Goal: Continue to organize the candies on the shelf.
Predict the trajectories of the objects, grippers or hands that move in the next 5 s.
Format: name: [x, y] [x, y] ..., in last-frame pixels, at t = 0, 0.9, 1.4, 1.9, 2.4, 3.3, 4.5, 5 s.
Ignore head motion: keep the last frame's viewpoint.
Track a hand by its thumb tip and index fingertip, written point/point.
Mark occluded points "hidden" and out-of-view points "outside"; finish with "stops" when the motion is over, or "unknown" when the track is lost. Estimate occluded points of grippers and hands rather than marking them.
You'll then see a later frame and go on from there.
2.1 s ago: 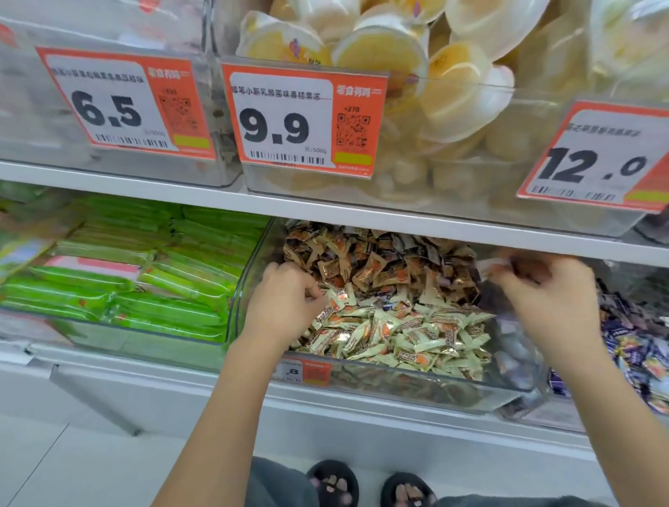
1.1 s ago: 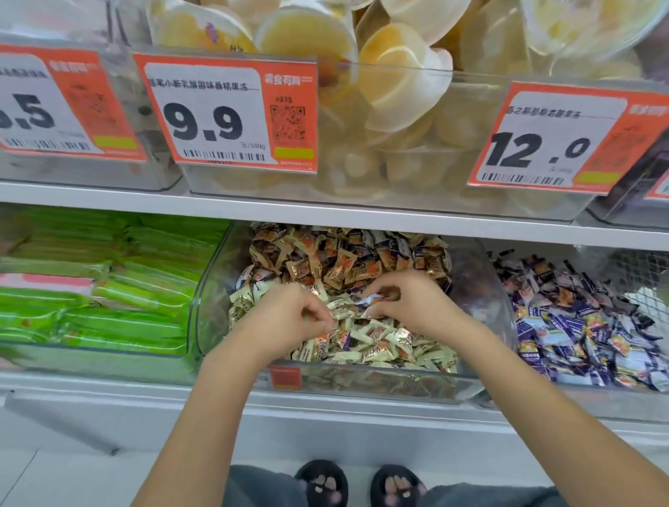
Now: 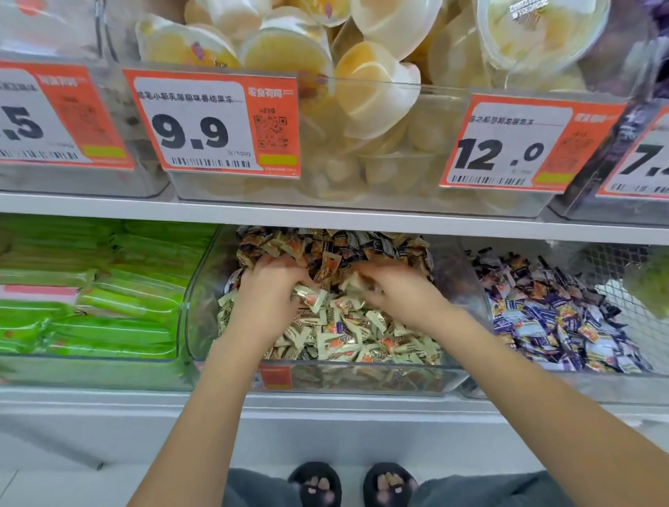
purple and white wrapped candy: hidden [330, 316] [511, 262] hidden hidden hidden hidden hidden
purple and white wrapped candy: hidden hidden hidden hidden [251, 307] [262, 322] [257, 316] [307, 285]
left hand: [295, 295]/[314, 280] [304, 311]/[308, 311] [291, 353]/[293, 369] [205, 340]/[201, 327] [208, 344]/[206, 300] [209, 345]/[215, 307] [211, 346]/[217, 311] [210, 353]/[222, 317]
right hand: [354, 290]/[355, 276] [334, 313]/[324, 308] [513, 268]/[508, 258] [259, 311]/[243, 285] [285, 321]/[271, 319] [261, 316]/[266, 316] [253, 320]/[263, 310] [295, 272]/[288, 269]

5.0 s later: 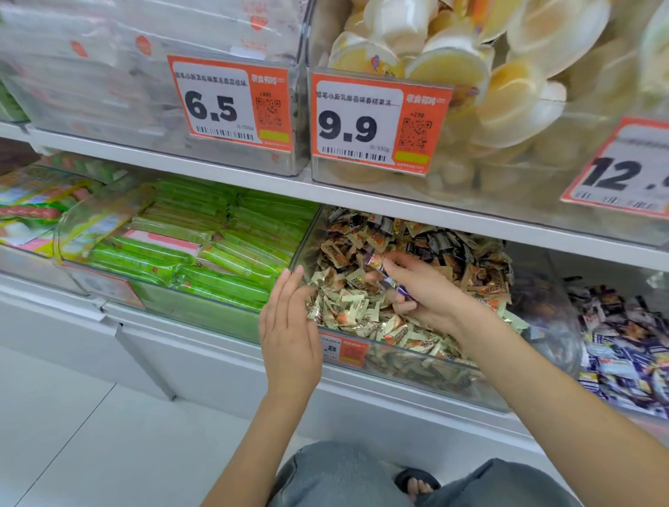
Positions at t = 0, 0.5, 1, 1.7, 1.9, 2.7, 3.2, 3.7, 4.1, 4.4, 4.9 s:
purple and white wrapped candy: [388, 277] [575, 296] hidden hidden hidden hidden hidden hidden hidden hidden hidden
purple and white wrapped candy: hidden hidden hidden [358, 276] [354, 267] [337, 233] [369, 257] [410, 287] [439, 293] [456, 302] hidden
left hand: [302, 317]/[314, 289] [372, 349]/[367, 340] [346, 328]/[344, 326] [317, 298]/[322, 277] [310, 304]/[323, 270] [309, 300]/[321, 271] [372, 300]/[344, 255] [346, 291]/[353, 283] [379, 302]/[379, 280] [382, 304]/[381, 289] [374, 313]/[375, 312]
right hand: [380, 263]/[372, 259] [577, 291]/[568, 290] [563, 316]/[545, 304] [361, 296]/[355, 285] [356, 263]/[354, 264] [323, 242]/[323, 230] [366, 248]/[357, 245] [405, 283]/[398, 264] [427, 286]/[411, 265] [465, 303]/[451, 293] [581, 329]/[576, 298]

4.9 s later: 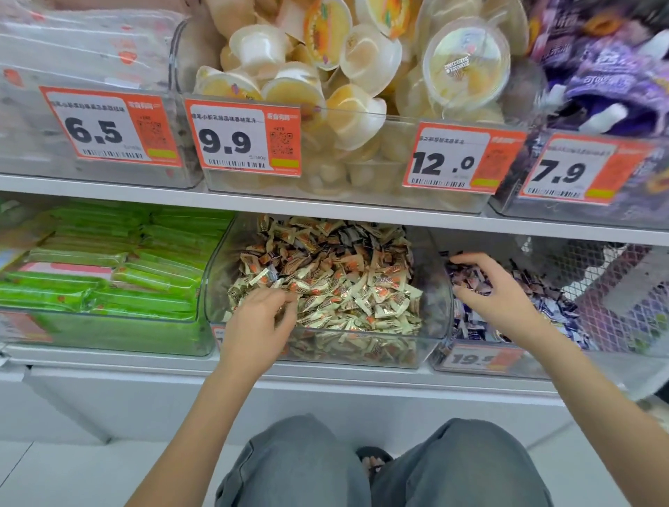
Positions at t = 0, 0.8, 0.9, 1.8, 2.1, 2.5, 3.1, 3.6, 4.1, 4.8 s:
purple and white wrapped candy: [272, 275] [272, 275] [268, 272] [222, 293] [221, 293] [224, 295] [299, 279] [473, 268] hidden hidden
purple and white wrapped candy: hidden hidden hidden hidden [274, 294] [269, 297] [282, 300] [295, 303] [290, 295] hidden
left hand: [292, 303]/[294, 302] [262, 316]/[260, 330] [259, 316]/[260, 325] [232, 299]/[222, 292] [232, 297]/[221, 290] [231, 298]/[223, 284] [301, 284]/[295, 282] [283, 306]/[286, 293] [260, 320]/[259, 322] [270, 334]/[262, 328]
right hand: [453, 287]/[446, 263] [274, 278]/[267, 263] [269, 274]/[269, 269] [271, 288]/[267, 303] [265, 301]/[265, 287] [264, 294]/[264, 294] [304, 285]/[296, 275] [466, 260]/[473, 259] [273, 303]/[268, 294] [449, 261]/[449, 255]

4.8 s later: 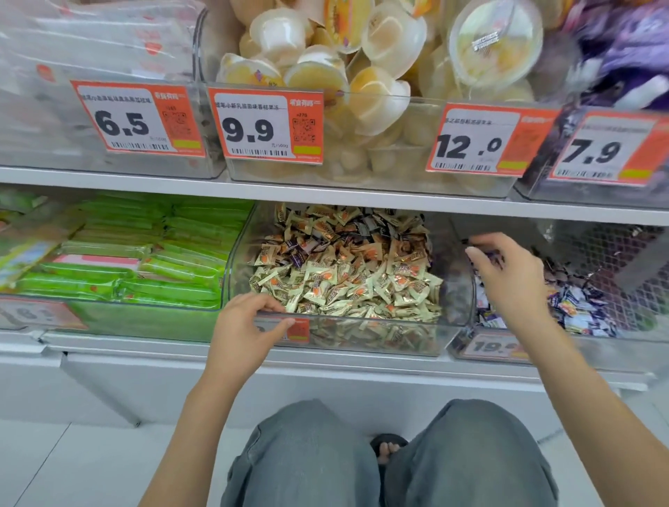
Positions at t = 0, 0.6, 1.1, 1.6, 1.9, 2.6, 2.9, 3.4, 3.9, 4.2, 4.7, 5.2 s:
purple and white wrapped candy: [297, 255] [306, 240] [314, 228] [344, 250] [389, 252] hidden hidden hidden hidden hidden hidden hidden
purple and white wrapped candy: hidden hidden hidden hidden hidden hidden hidden hidden [287, 269] [295, 253] [335, 247] [376, 253]
left hand: [292, 321]/[284, 315] [293, 318]/[281, 314] [294, 316]/[281, 314] [340, 275]/[336, 260] [373, 267]/[380, 263] [372, 277]/[383, 262] [274, 297]/[284, 285] [293, 282]/[294, 253] [280, 287]/[300, 285] [282, 284]/[299, 284] [278, 261]/[287, 258] [295, 274]/[284, 242]
right hand: [470, 248]/[470, 242] [293, 272]/[277, 237] [306, 234]/[306, 229] [348, 237]/[341, 234] [391, 242]/[383, 233] [498, 275]/[478, 259] [326, 257]/[315, 249] [320, 247]/[317, 250] [286, 276]/[269, 245] [282, 264]/[287, 258] [329, 247]/[327, 243] [357, 246]/[360, 250]

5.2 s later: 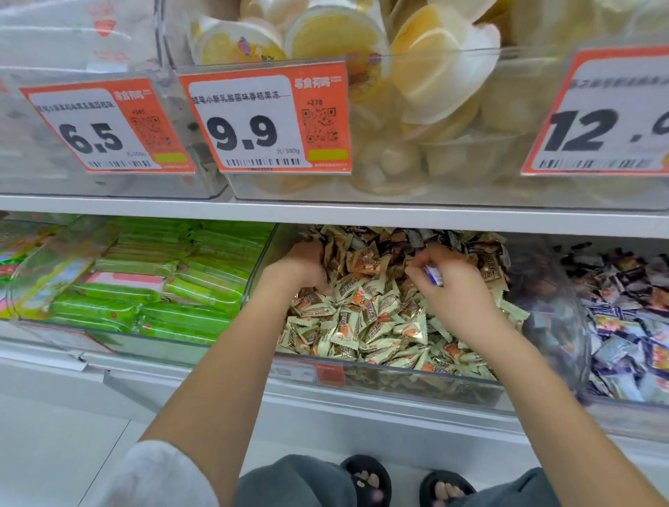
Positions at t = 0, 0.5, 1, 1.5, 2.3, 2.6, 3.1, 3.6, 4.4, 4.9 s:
purple and white wrapped candy: [433, 275] [487, 302] [485, 301] [461, 294] [465, 292] [474, 293] hidden hidden hidden hidden
purple and white wrapped candy: hidden hidden hidden [335, 249] [425, 273] [459, 273] hidden hidden hidden hidden
purple and white wrapped candy: hidden hidden hidden hidden hidden hidden hidden hidden [357, 257] [329, 277]
left hand: [332, 294]/[320, 253] [330, 295]/[324, 250] [325, 289]/[319, 256] [359, 268]/[356, 254] [430, 297]/[448, 270] [457, 310]/[481, 269] [335, 323]/[369, 315] [306, 301]/[320, 296] [307, 305]/[313, 285] [328, 299]/[324, 273]
right hand: [407, 266]/[412, 271] [452, 288]/[455, 298] [450, 286]/[455, 297] [421, 279]/[422, 280] [433, 275]/[424, 236] [444, 284]/[436, 253] [586, 322]/[613, 294] [356, 239]/[342, 232] [353, 248]/[352, 246] [336, 267]/[329, 263]

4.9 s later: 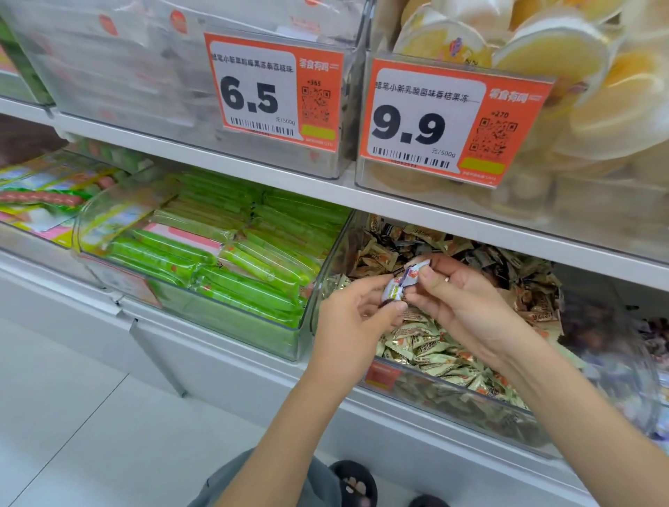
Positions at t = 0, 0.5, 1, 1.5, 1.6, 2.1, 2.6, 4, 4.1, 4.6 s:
purple and white wrapped candy: [405, 281] [338, 292] [339, 304] [345, 307] [344, 307] [344, 308] [343, 307] [439, 314] [441, 312] [431, 311]
purple and white wrapped candy: hidden hidden hidden hidden hidden [366, 281] [393, 264] [508, 321] [490, 338] [459, 354]
left hand: [399, 303]/[398, 277] [355, 293]/[354, 302] [353, 311]/[345, 306] [359, 311]/[350, 317] [356, 313]/[350, 316] [357, 313]/[351, 317] [357, 311]/[348, 321] [458, 314]/[444, 325] [457, 315]/[446, 328] [445, 316]/[438, 323]
right hand: [418, 274]/[405, 268] [374, 325]/[364, 314] [380, 286]/[368, 270] [356, 280]/[365, 283] [370, 287]/[380, 278] [365, 299]/[351, 266] [369, 284]/[361, 255] [510, 320]/[496, 303] [487, 334]/[473, 320] [451, 372]/[447, 335]

